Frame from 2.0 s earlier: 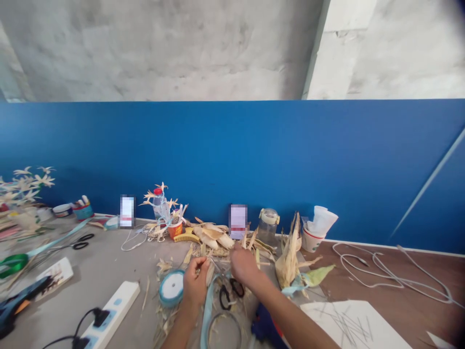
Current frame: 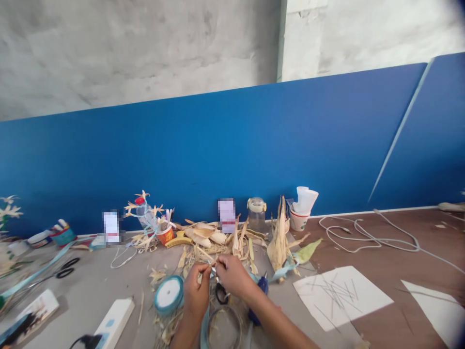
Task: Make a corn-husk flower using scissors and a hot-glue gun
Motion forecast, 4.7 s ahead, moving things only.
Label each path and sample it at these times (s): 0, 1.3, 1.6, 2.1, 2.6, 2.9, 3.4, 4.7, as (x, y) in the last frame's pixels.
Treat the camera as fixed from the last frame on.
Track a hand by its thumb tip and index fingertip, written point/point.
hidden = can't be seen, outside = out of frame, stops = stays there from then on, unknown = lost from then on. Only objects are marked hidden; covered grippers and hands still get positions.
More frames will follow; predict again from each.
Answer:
thin wooden stick: (232, 270) (231, 272) (232, 273) (239, 260) (236, 272) (235, 275) (244, 274) (230, 266)
narrow corn-husk petal: (206, 269) (207, 266) (205, 268) (199, 275) (201, 275) (203, 276) (199, 276) (213, 268)
right hand: (220, 265)/(215, 275) (213, 260)/(217, 279) (216, 259)/(221, 281) (226, 242)/(228, 266) (214, 258)/(217, 275) (215, 259)/(223, 285) (216, 254)/(221, 273) (216, 261)/(220, 268)

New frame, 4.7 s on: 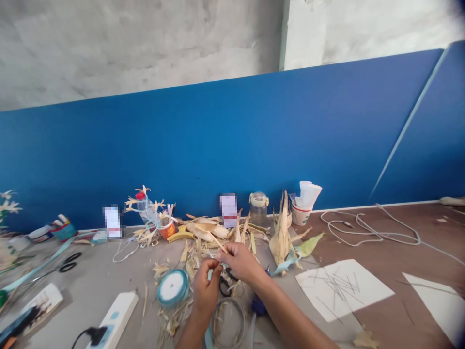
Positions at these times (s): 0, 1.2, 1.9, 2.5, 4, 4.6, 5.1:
thin wooden stick: (232, 260) (236, 264) (234, 259) (233, 284) (238, 287) stops
narrow corn-husk petal: (216, 262) (219, 261) (217, 255) (219, 260) (198, 249) (187, 245) (186, 247)
left hand: (220, 265)/(220, 268) (222, 268)/(220, 272) (217, 264)/(215, 267) (220, 266)/(219, 270) (202, 255)/(203, 256) (192, 253)/(188, 252) (195, 253)/(193, 256)
right hand: (219, 255)/(223, 262) (220, 257)/(225, 265) (223, 246)/(226, 263) (221, 256)/(228, 279) (225, 259)/(223, 249) (234, 245)/(232, 236) (230, 248)/(227, 244)

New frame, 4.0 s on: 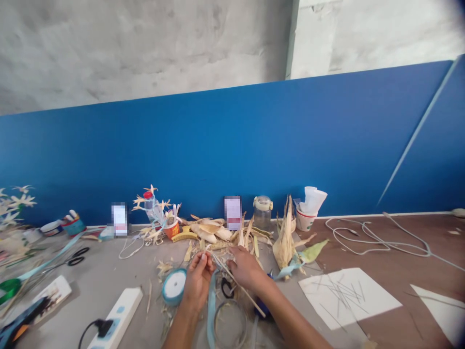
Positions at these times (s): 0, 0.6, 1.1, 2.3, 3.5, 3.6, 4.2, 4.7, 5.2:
narrow corn-husk petal: (203, 249) (192, 245) (191, 247) (190, 250) hidden hidden hidden hidden hidden
left hand: (207, 255)/(207, 256) (197, 253)/(193, 251) (199, 253)/(198, 256) (196, 254)/(196, 256) (212, 258)/(212, 260) unknown
right hand: (229, 260)/(227, 251) (239, 247)/(237, 238) (234, 250)/(231, 246) (212, 264)/(208, 265) (225, 259)/(229, 262) (226, 258)/(230, 262) stops

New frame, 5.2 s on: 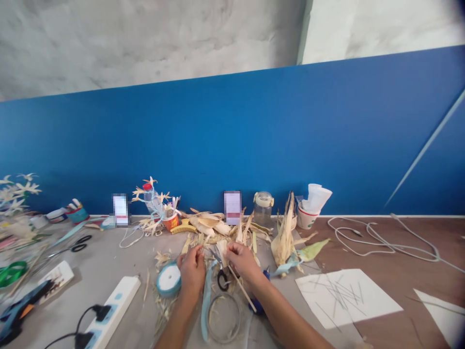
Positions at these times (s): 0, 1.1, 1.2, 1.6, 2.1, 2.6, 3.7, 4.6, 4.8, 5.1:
light blue ribbon spool: (169, 279) (169, 270) (173, 265) (173, 260) (196, 262) stops
left hand: (202, 253)/(203, 248) (199, 247)/(199, 249) (199, 247)/(199, 250) (179, 245)/(179, 245) (187, 246)/(188, 249) (196, 252)/(198, 253) (190, 246)/(187, 243) unknown

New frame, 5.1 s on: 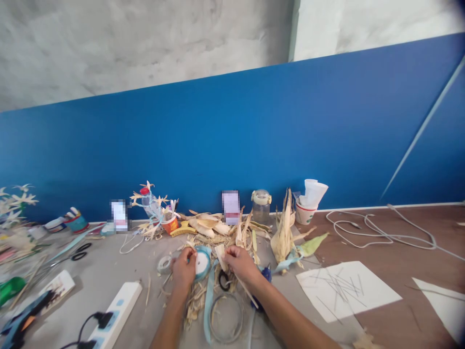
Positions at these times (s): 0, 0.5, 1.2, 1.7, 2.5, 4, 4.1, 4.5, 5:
wide corn-husk piece: (220, 253) (220, 252) (219, 252) (219, 253) (217, 253) (211, 255) (211, 255) (213, 255) (219, 256)
left hand: (195, 254)/(196, 255) (185, 251)/(183, 243) (189, 252)/(184, 242) (171, 255)/(177, 248) (219, 255)/(217, 261) (214, 255)/(213, 261) (215, 255)/(213, 262) (216, 257)/(214, 260) (220, 260)/(219, 262)
right hand: (224, 255)/(226, 260) (224, 256)/(226, 260) (223, 256)/(225, 260) (224, 256)/(225, 260) (223, 254)/(225, 262) (234, 278)/(227, 265) (234, 273)/(229, 260) (233, 284)/(228, 270) (236, 276)/(232, 263)

